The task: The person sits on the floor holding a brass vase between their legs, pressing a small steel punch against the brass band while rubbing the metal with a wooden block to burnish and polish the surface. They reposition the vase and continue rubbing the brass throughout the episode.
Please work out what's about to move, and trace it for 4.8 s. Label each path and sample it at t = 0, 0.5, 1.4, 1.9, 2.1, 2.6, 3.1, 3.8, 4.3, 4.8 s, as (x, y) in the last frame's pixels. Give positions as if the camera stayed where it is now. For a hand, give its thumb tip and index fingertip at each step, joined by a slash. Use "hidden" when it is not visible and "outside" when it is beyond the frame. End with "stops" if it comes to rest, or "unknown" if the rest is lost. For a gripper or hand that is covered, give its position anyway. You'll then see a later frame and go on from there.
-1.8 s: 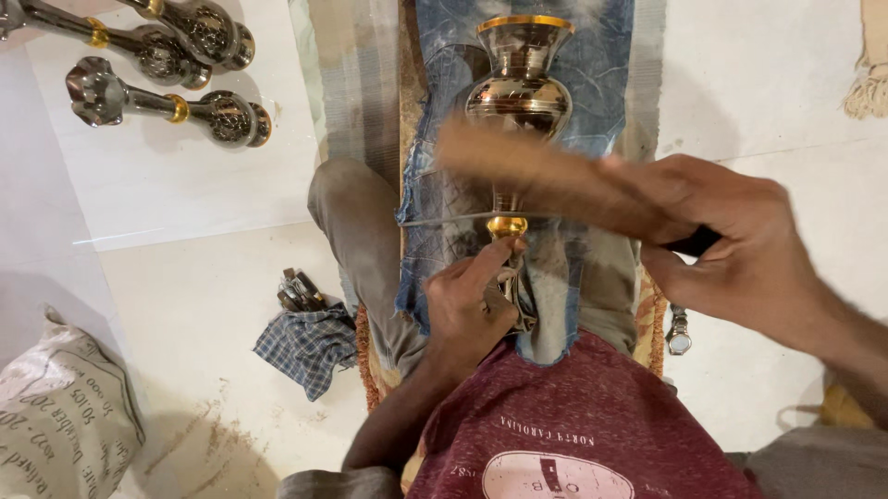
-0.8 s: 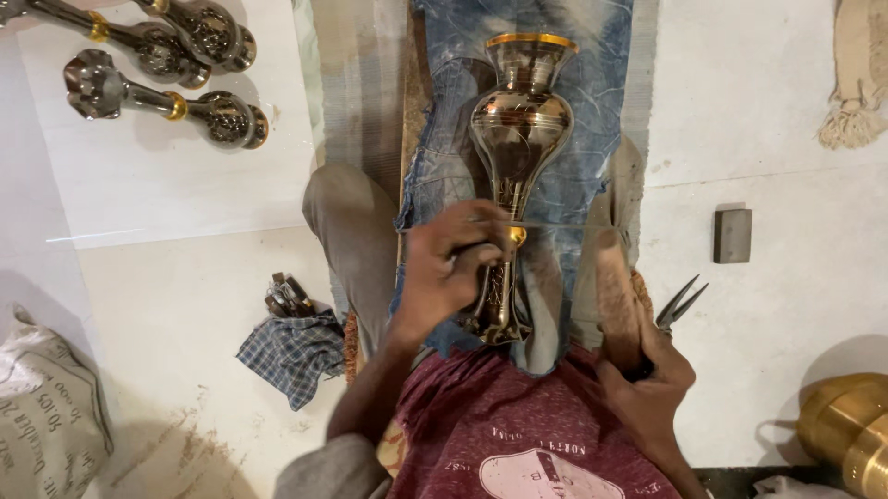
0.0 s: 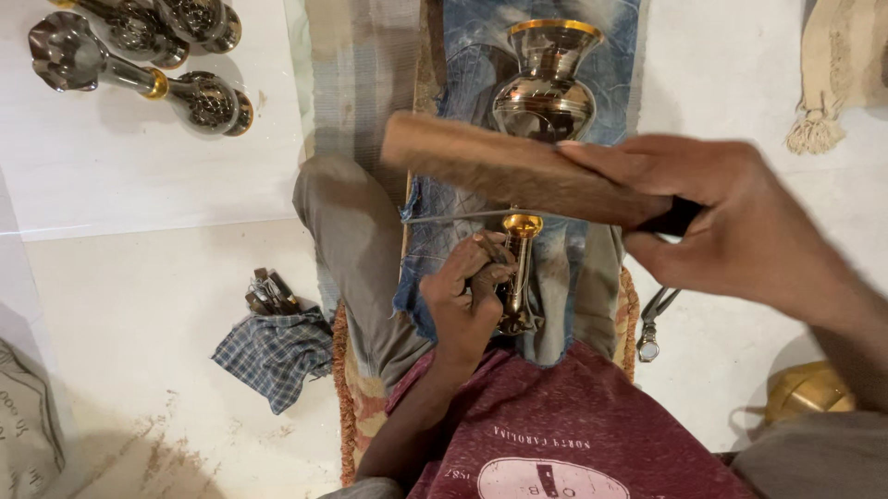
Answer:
long wooden block: (583, 187) (649, 206) (643, 229) (626, 224) (641, 227) (624, 293) (610, 293) (603, 203) (542, 331) (517, 365)
small steel punch: (493, 254) hidden hidden (514, 263) (520, 261) (548, 276) (490, 264) (507, 256) (453, 242) (460, 236)
left hand: (487, 266)/(499, 240) (492, 273)/(497, 268) (493, 277)/(500, 262) (490, 289)/(513, 250) (498, 302)/(515, 249) (511, 301)/(553, 272) (486, 274)/(497, 248) (492, 270)/(504, 249) (475, 257)/(454, 231) (479, 247)/(464, 226)
right hand: (625, 239)/(561, 173) (635, 257)/(524, 196) (635, 267)/(557, 213) (643, 273)/(609, 214) (652, 274)/(625, 241) (634, 323)/(642, 268) (598, 331)/(624, 274) (622, 231)/(551, 172) (570, 357)/(541, 298) (514, 359)/(530, 316)

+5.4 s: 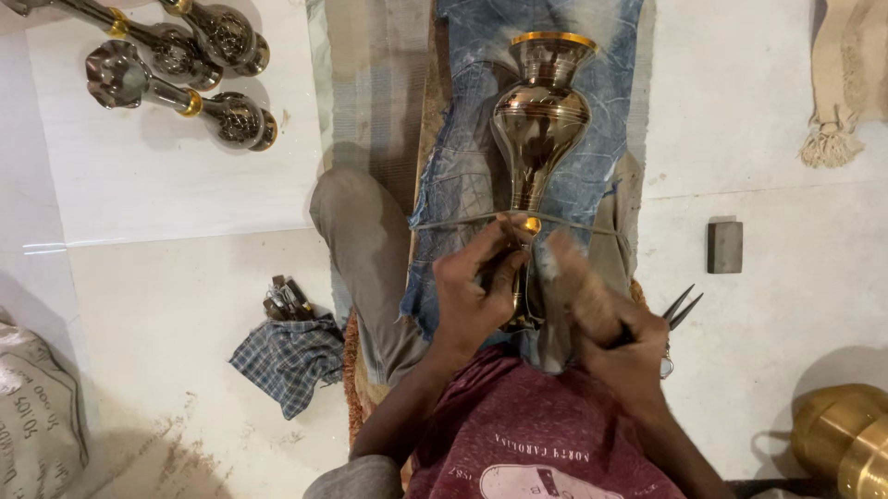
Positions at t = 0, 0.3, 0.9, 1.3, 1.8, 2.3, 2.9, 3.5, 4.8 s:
long wooden block: (594, 308) (612, 257) (658, 196) (639, 264) (640, 311) (611, 295) (654, 234) (639, 194) (654, 249)
small steel punch: (513, 236) (521, 239) (517, 244) (536, 250) (550, 265) (508, 246) hidden hidden (543, 256)
left hand: (517, 253)/(522, 217) (501, 261)/(520, 220) (500, 289)/(516, 223) (505, 291)/(538, 236) (510, 301)/(554, 251) (491, 263)/(520, 230) (495, 265)/(525, 233) (495, 271)/(504, 247) (516, 289)/(547, 242)
right hand: (580, 317)/(577, 303) (604, 293)/(621, 236) (668, 251)/(651, 198) (653, 296)/(653, 251) (628, 344)/(644, 287) (605, 340)/(627, 284) (681, 266)/(659, 197) (627, 219)/(546, 165) (654, 296)/(649, 229)

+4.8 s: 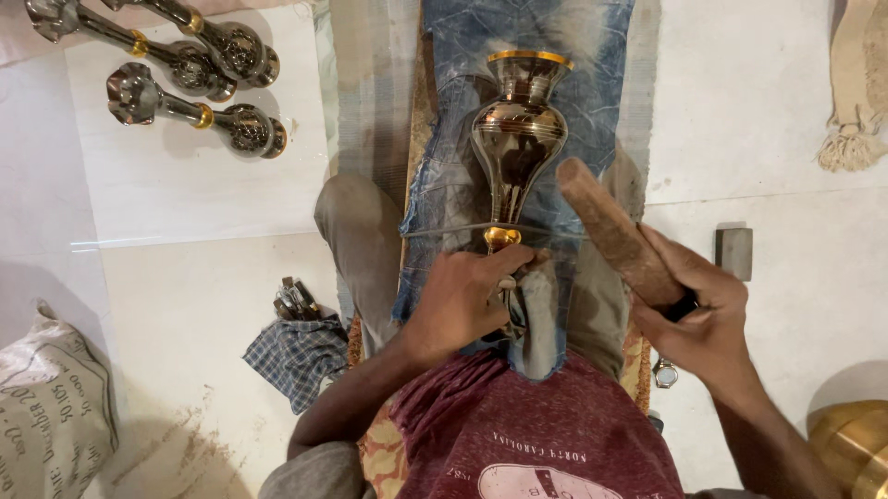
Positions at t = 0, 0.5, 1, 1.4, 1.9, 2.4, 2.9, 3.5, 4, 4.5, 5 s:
long wooden block: (638, 261) (655, 351) (607, 278) (625, 239) (578, 191) (610, 198) (602, 236) (616, 283) (636, 220) (554, 179) (531, 174)
small steel punch: (527, 266) (541, 298) (511, 256) (510, 256) (508, 257) (510, 263) (513, 269) (507, 262) (513, 262) (490, 273) (486, 273)
left hand: (501, 297)/(531, 252) (501, 298)/(555, 292) (489, 271)/(513, 241) (493, 278)/(515, 248) (487, 274)/(504, 249) (477, 283)/(486, 270) (493, 300)/(512, 250) (478, 272)/(504, 254) (485, 283)/(510, 266) (482, 286)/(493, 274) (485, 283)/(491, 276)
right hand: (639, 307)/(631, 241) (629, 352)/(647, 317) (592, 319)/(617, 262) (655, 266)/(612, 201) (632, 240)/(579, 198) (589, 233)/(494, 190) (637, 266)/(584, 216) (622, 329)/(623, 260) (663, 262)/(619, 206) (609, 224)/(529, 181) (587, 216)/(509, 172)

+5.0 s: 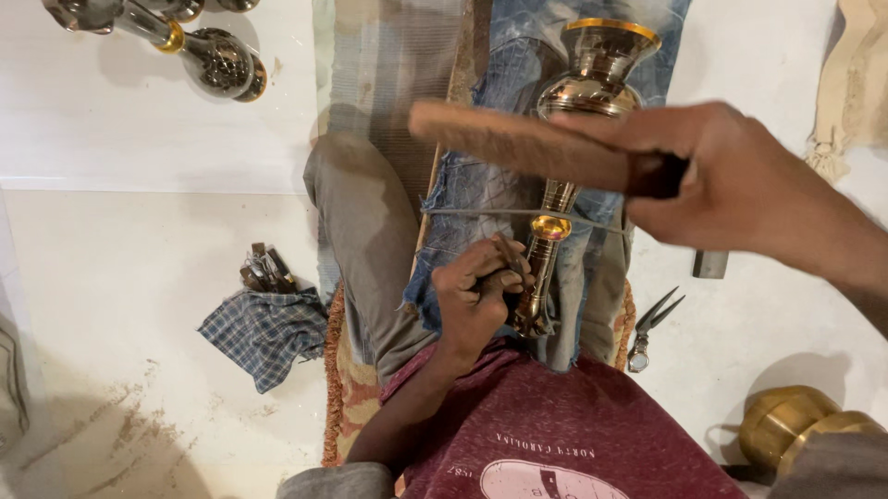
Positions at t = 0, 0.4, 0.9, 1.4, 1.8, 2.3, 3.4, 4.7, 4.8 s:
long wooden block: (590, 159) (668, 207) (674, 219) (688, 261) (651, 267) (691, 211) (632, 230) (687, 371) (665, 356)
small steel punch: (511, 258) (532, 258) (530, 262) (550, 226) (565, 240) (560, 226) (562, 233) (577, 283) (577, 281)
left hand: (506, 269)/(517, 263) (503, 268)/(537, 256) (517, 263)/(531, 258) (527, 246)/(560, 210) (516, 243)/(575, 225) (517, 249)/(559, 218) (524, 270)/(564, 222) (550, 266)/(590, 282) (554, 263)/(589, 283)
right hand: (644, 211)/(567, 154) (707, 260)/(647, 182) (715, 240)/(638, 195) (629, 277)/(670, 257) (639, 316)/(669, 262) (722, 265)/(713, 185) (619, 279)/(644, 209) (653, 366)/(677, 353) (654, 357)/(672, 338)

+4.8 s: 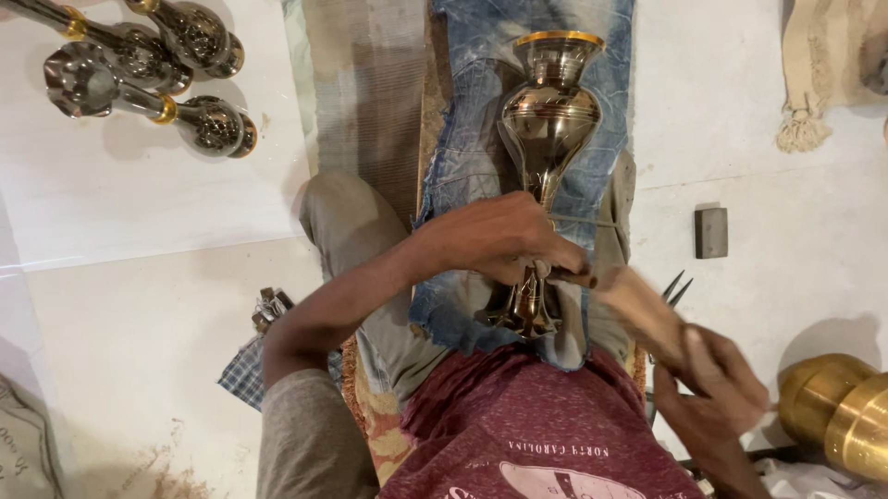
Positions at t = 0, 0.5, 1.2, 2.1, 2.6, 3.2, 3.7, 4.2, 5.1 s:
long wooden block: (673, 340) (681, 238) (638, 171) (664, 254) (680, 328) (717, 239) (627, 196) (676, 249) (786, 305)
small steel punch: (570, 277) (551, 240) (508, 234) (552, 244) (561, 275) (528, 248) (540, 247) (547, 250) (537, 271)
left hand: (545, 263)/(581, 277) (516, 251)/(556, 232) (501, 252)/(509, 228) (530, 267)/(566, 237) (533, 270)/(578, 268) (510, 263)/(531, 244) (513, 252)/(542, 235) (512, 269)/(542, 244) (505, 266)/(539, 261)
right hand: (663, 343)/(677, 321) (722, 294)/(688, 213) (715, 201)/(620, 157) (696, 298)/(675, 238) (679, 351)/(688, 303) (729, 279)/(680, 203) (658, 243)/(605, 163) (700, 303)/(682, 225) (743, 341)/(747, 288)

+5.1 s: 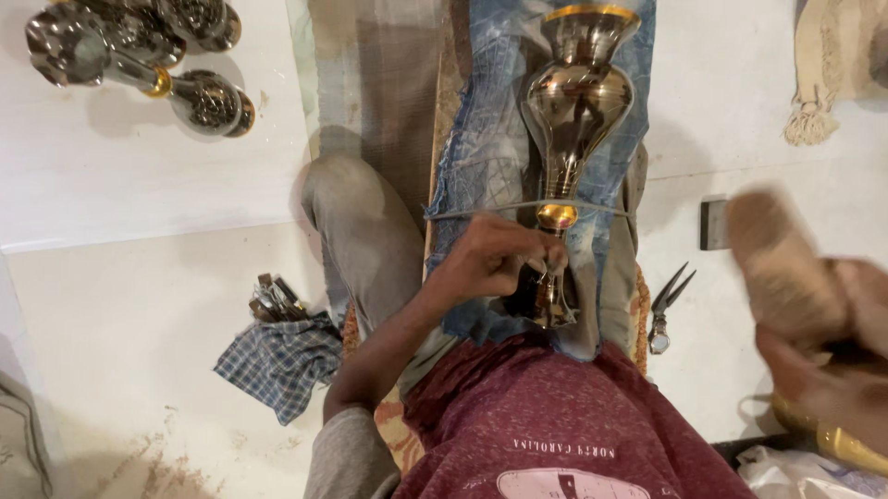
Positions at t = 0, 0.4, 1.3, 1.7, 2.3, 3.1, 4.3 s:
long wooden block: (805, 298) (727, 212) (660, 263) (619, 283) (596, 288) (655, 262) (647, 174)
small steel punch: (551, 261) (543, 238) hidden hidden (508, 258) (521, 238) (529, 236)
left hand: (517, 256)/(554, 251) (531, 252)/(552, 237) (531, 433)/(563, 364) outside (497, 287)/(511, 247) (521, 253)/(533, 233) (522, 247)/(530, 219)
right hand: (758, 334)/(765, 281) (758, 247)/(678, 186) (631, 310)/(628, 267) (562, 336)/(580, 319) (557, 332)/(565, 308) (622, 300)/(630, 271) (667, 208)/(592, 149)

